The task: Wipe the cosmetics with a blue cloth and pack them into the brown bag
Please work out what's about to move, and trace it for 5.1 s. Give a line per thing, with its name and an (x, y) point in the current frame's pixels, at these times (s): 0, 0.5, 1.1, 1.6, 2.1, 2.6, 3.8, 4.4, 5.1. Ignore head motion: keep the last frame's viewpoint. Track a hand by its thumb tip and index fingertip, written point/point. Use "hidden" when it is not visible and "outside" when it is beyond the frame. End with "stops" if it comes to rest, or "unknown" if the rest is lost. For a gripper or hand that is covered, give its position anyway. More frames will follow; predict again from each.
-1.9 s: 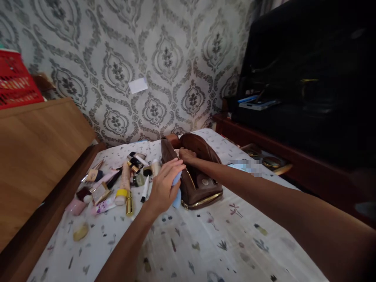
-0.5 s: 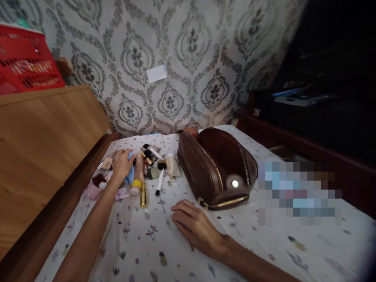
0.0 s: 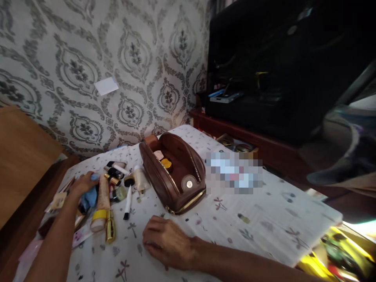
blue cloth: (90, 194) (90, 187) (131, 214) (143, 209) (156, 187) hidden (147, 246) (127, 268) (122, 260)
round pink powder jar: hidden (91, 166) (144, 189) (157, 194) (172, 165) (145, 228) (160, 236) (145, 242) (137, 251)
right hand: (146, 246)/(146, 250) (146, 246)/(147, 249) (149, 215)/(147, 194) (155, 213)/(153, 174) (175, 186)/(160, 153) (143, 257)/(141, 205) (152, 260)/(145, 206) (147, 265)/(135, 228) (135, 260)/(130, 237)

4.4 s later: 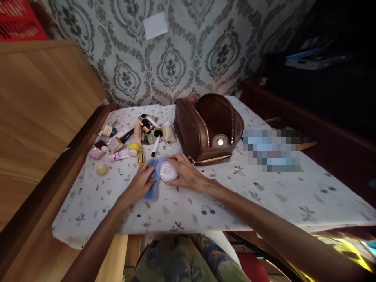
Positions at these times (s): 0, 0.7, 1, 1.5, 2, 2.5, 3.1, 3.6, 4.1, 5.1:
blue cloth: (154, 179) (155, 171) (162, 166) (155, 173) (167, 168) (157, 179) (159, 175) (162, 186) (158, 166) (158, 190)
left hand: (156, 176)/(159, 170) (154, 165)/(159, 166) (156, 170)/(165, 166) (154, 167)/(159, 166) (155, 174)/(166, 168) (160, 194)/(168, 187) (152, 174)/(161, 166) (159, 181)/(157, 165) (170, 183)/(162, 157) (162, 172)/(165, 167)
right hand: (167, 183)/(163, 161) (164, 174)/(160, 163) (162, 179)/(159, 165) (164, 182)/(161, 157) (167, 187)/(160, 161) (170, 182)/(164, 160) (172, 187)/(163, 164) (169, 178)/(166, 157) (171, 177)/(163, 162) (170, 185)/(162, 158)

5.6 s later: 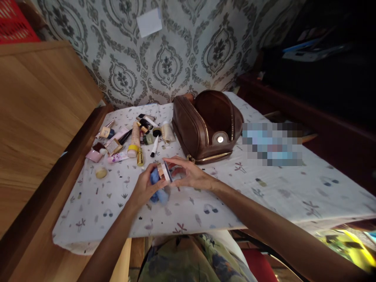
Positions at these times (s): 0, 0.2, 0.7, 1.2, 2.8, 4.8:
blue cloth: (158, 189) (156, 180) (158, 180) (158, 173) (197, 135) (194, 125)
round pink powder jar: (165, 172) (165, 173) (166, 172) (166, 170) (230, 101) hidden
left hand: (167, 179)/(164, 167) (171, 184)/(161, 163) (171, 185)/(160, 159) (168, 180)/(160, 158) (201, 120)/(202, 111) (202, 134)/(207, 124)
right hand: (170, 187)/(161, 161) (169, 178)/(161, 165) (169, 175)/(163, 165) (168, 179)/(168, 163) (235, 108)/(218, 89) (195, 122)/(197, 114)

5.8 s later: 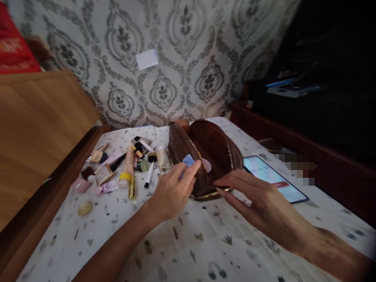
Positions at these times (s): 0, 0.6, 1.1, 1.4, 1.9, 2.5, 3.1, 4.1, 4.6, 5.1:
blue cloth: (188, 162) (142, 192) (121, 159) (130, 151) (134, 147) (133, 162) (144, 207) (142, 185) (137, 187) (139, 189)
foundation bottle with black cap: (142, 142) (142, 142) (142, 142) (142, 142) (145, 140) (143, 154) (149, 194) (153, 191) (154, 184) (159, 185)
left hand: (192, 179)/(199, 164) (142, 179)/(144, 180) (125, 146)/(122, 144) (136, 138)/(133, 136) (143, 131)/(141, 130) (144, 146)/(144, 140) (143, 174)/(148, 174) (144, 183)/(149, 176) (139, 183)/(142, 175) (143, 182)/(142, 174)
right hand: (218, 188)/(211, 188) (154, 202)/(149, 206) (152, 198)/(151, 200) (153, 199)/(150, 202) (154, 199)/(150, 202) (156, 190)/(160, 174) (145, 204)/(152, 202) (154, 190)/(153, 191) (154, 193)/(154, 184) (154, 195)/(161, 183)

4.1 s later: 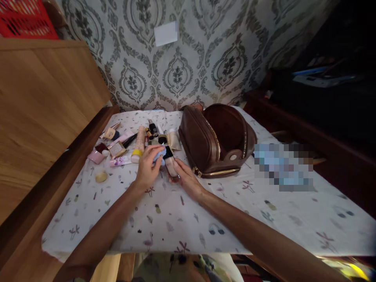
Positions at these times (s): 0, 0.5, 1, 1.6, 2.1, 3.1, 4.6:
blue cloth: (159, 157) (157, 156) (157, 159) (162, 158) (163, 161) (168, 151) (179, 189)
foundation bottle with black cap: (170, 162) (171, 157) (175, 159) (175, 161) (175, 163) (176, 167) (184, 159)
left hand: (161, 155)/(166, 150) (158, 153)/(162, 147) (160, 154)/(160, 148) (164, 159)/(166, 152) (164, 159)/(170, 154) (172, 166)/(180, 163) (178, 176)/(181, 175)
right hand: (171, 161)/(167, 164) (170, 164)/(168, 159) (169, 167)/(175, 158) (171, 166)/(170, 157) (171, 171)/(171, 158) (179, 155)/(176, 158) (179, 153)/(177, 162)

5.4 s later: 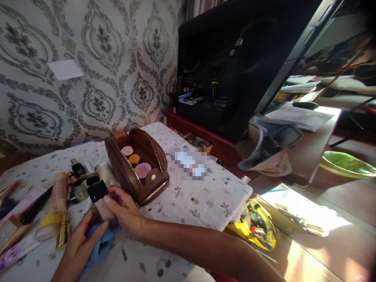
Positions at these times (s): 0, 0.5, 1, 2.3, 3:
blue cloth: (101, 243) (97, 252) (96, 237) hidden (102, 136)
foundation bottle with black cap: (102, 201) (86, 206) hidden (138, 135) (130, 139)
left hand: (108, 221)/(106, 208) (97, 224)/(95, 219) (103, 241)/(104, 227) (124, 152)/(128, 149) (125, 155)/(130, 147)
right hand: (103, 199)/(102, 194) (83, 219)/(90, 201) unknown

